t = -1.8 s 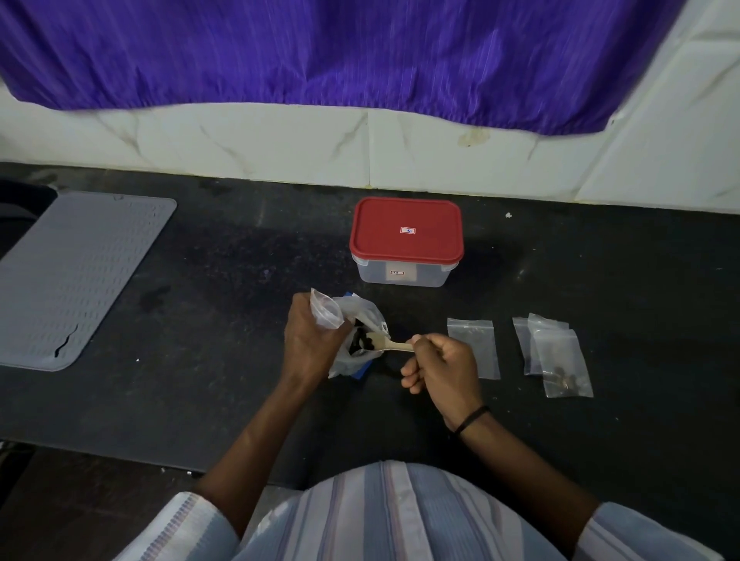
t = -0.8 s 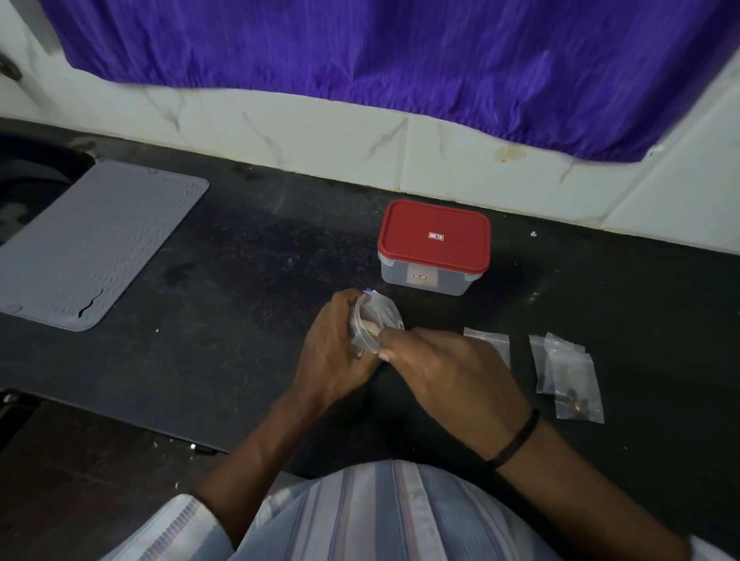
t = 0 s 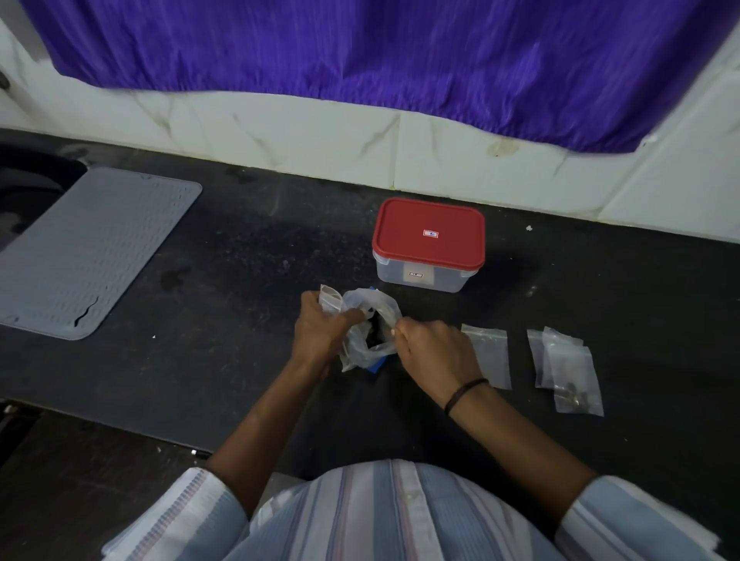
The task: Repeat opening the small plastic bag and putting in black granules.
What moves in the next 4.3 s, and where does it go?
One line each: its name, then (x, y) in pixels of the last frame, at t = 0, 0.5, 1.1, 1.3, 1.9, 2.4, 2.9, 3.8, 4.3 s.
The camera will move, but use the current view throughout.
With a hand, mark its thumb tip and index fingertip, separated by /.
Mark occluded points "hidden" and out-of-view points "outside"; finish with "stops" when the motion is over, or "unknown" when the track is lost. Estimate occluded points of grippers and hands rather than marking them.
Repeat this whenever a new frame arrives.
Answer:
small wooden spoon: (384, 335) (391, 336) (395, 339) (399, 340) (393, 313) (364, 331) (387, 328) (374, 331) (374, 331)
small clear zip bag: (332, 301) (326, 301) (328, 304) (329, 305) (347, 312) (354, 322) (320, 321) (461, 330) (574, 368)
left hand: (364, 310)/(334, 297) (356, 313)/(358, 300) (349, 306)/(337, 294) (349, 311)/(335, 295) (367, 314)/(359, 289) (381, 332)/(362, 300) (360, 326)/(319, 302) (475, 354)/(452, 298) (559, 332)/(558, 348)
right hand: (395, 328)/(402, 339) (402, 331)/(400, 339) (415, 331)/(404, 339) (424, 334)/(411, 338) (427, 302)/(410, 311) (387, 354)/(373, 341) (404, 350)/(398, 340) (495, 331)/(489, 334) (616, 347)/(605, 349)

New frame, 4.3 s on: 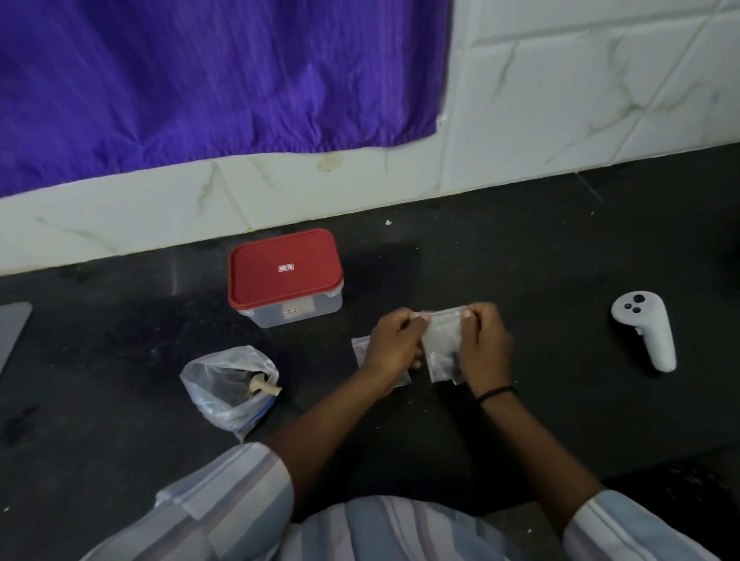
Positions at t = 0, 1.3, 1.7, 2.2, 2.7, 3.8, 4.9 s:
small clear zip bag: (445, 344) (471, 347) stops
small clear zip bag: (370, 357) (368, 373) (372, 374) (355, 360) (317, 346) (211, 390) (153, 397)
left hand: (423, 316)/(427, 331) (362, 342)/(364, 345) (373, 352)/(374, 357) (363, 364)/(367, 368) (317, 340)/(303, 352) (257, 384)/(244, 336) (202, 379)/(194, 381)
right hand: (470, 310)/(465, 314) (379, 357)/(370, 335) (383, 352)/(380, 347) (367, 351)/(366, 361) (347, 353)/(340, 344) (242, 374)/(219, 397) (258, 403)/(249, 391)

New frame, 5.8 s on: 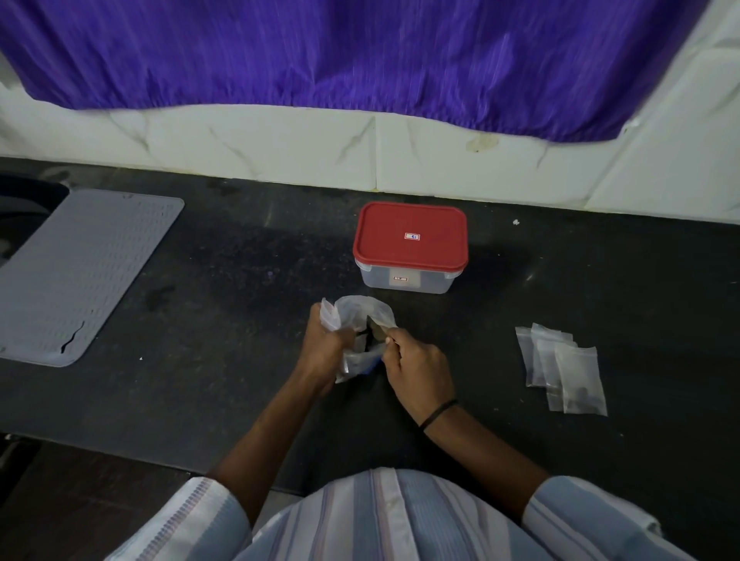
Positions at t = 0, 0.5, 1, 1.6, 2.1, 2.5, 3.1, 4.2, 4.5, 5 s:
small wooden spoon: (380, 333) (387, 337) (394, 343) (406, 343) (405, 321) (392, 336) (357, 336) (387, 338) (386, 339) (396, 344)
large clear bag with blue zipper: (362, 332) (363, 334) (361, 333) (365, 324) (361, 317) (361, 317) (361, 317) (370, 323) (368, 325) (374, 324)
small clear zip bag: (330, 316) (330, 317) (326, 311) (323, 311) (332, 324) (341, 335) (336, 339) (343, 311) (339, 314) (348, 319)
left hand: (357, 338)/(347, 320) (371, 332)/(367, 321) (355, 317)/(334, 305) (363, 321)/(326, 300) (363, 334)/(336, 299) (373, 344)/(348, 306) (366, 345)/(340, 317) (356, 304)/(332, 298) (356, 320)/(335, 301) (365, 320)/(342, 304)
right hand: (388, 342)/(385, 335) (404, 338)/(392, 335) (407, 338)/(396, 339) (422, 342)/(410, 339) (432, 319)/(414, 318) (411, 330)/(395, 329) (374, 359)/(366, 346) (395, 336)/(394, 342) (404, 336)/(392, 339) (412, 334)/(399, 342)

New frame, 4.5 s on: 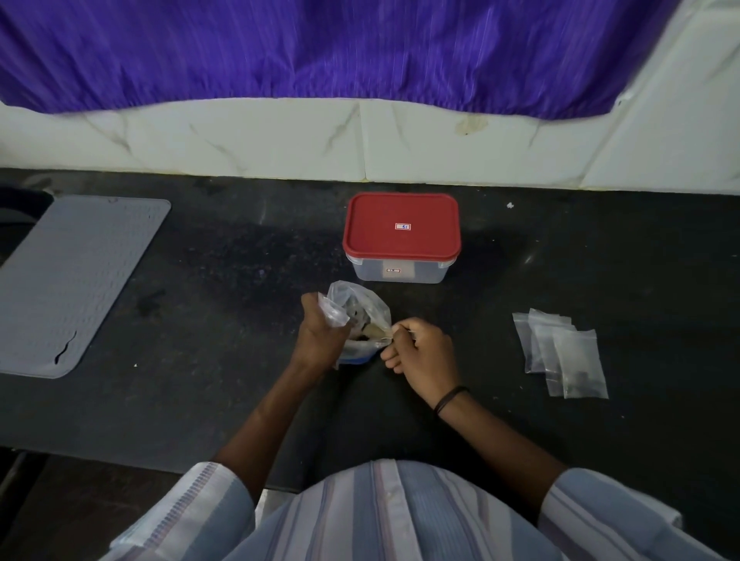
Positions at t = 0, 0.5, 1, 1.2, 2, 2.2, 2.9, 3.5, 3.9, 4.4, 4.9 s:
small wooden spoon: (380, 333) (391, 337) (398, 338) (401, 341) (391, 329) (382, 335) (396, 324) (376, 337) (379, 343) (373, 345) (383, 347)
small clear zip bag: (332, 310) (341, 314) (338, 314) (332, 314) (338, 329) (343, 335) (305, 310) (326, 323) (316, 322) stops
left hand: (350, 315)/(327, 297) (359, 315)/(335, 300) (362, 319)/(333, 299) (363, 318)/(332, 299) (368, 335)/(346, 307) (368, 339)/(350, 311) (329, 310)/(304, 299) (351, 328)/(319, 316) (349, 336)/(320, 316) (334, 327)/(305, 314) (342, 333)/(316, 320)
right hand: (399, 329)/(387, 333) (407, 327)/(394, 336) (419, 334)/(406, 337) (423, 337)/(410, 338) (415, 319)/(398, 324) (395, 327)/(384, 330) (406, 314)/(397, 321) (390, 326)/(384, 338) (395, 333)/(384, 337) (386, 345)/(378, 350) (400, 337)/(387, 339)

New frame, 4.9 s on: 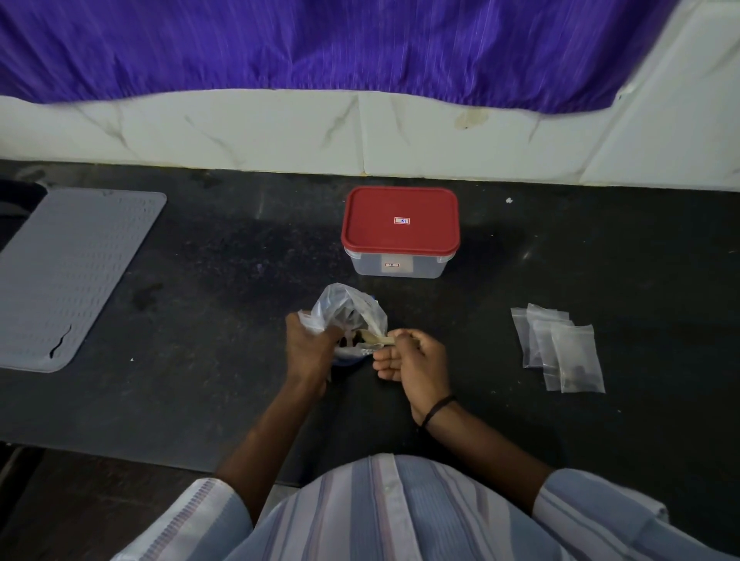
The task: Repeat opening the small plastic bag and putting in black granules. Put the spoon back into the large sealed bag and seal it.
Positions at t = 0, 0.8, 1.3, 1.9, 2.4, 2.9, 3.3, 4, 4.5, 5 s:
small wooden spoon: (382, 341) (394, 323) (383, 341) (342, 354) (356, 323) (364, 341) (374, 343) (394, 346) stops
small clear zip bag: (312, 322) (310, 336) (336, 342) (337, 344) (301, 342) (315, 340) (364, 326) (497, 345) (575, 360) (582, 365)
left hand: (340, 327)/(314, 314) (341, 336)/(312, 312) (367, 353)/(340, 316) (370, 352)/(340, 314) (339, 340)/(309, 308) (356, 344)/(321, 309) (391, 342)/(347, 290) (479, 307)/(483, 321) (566, 332)/(550, 343) (414, 268)/(418, 277)
right hand: (399, 332)/(386, 334) (419, 316)/(405, 318) (408, 328)/(391, 333) (359, 374)/(360, 364) (373, 350)/(366, 333) (372, 347)/(366, 317) (374, 362)/(381, 352) (537, 321)/(528, 319) (612, 339)/(602, 345) (454, 351)/(453, 324)

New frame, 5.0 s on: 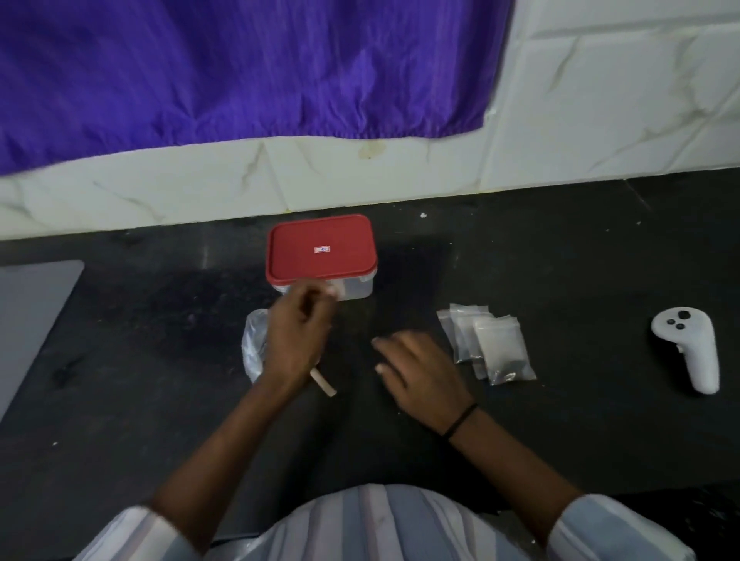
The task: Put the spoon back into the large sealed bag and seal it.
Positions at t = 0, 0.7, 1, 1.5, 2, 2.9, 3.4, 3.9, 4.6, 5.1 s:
large clear bag with blue zipper: (257, 344) (273, 344) (276, 327) (273, 336) (279, 356) (246, 353) (255, 352) (269, 368) (294, 383) (289, 387)
left hand: (328, 292)/(333, 299) (262, 382)/(256, 368) (260, 368)/(262, 356) (262, 372)/(250, 352) (241, 389)/(240, 396) (263, 376)/(260, 363) (198, 372)/(219, 368) (186, 367)/(203, 387) (227, 357)/(245, 368) (221, 372)/(236, 382)
right hand: (382, 362)/(377, 337) (280, 338)/(279, 342) (278, 390)/(269, 359) (267, 356)/(267, 354) (311, 303)/(313, 301) (266, 391)/(269, 363) (315, 350)/(318, 360) (338, 347)/(328, 360) (304, 354)/(300, 355) (336, 342)/(342, 351)

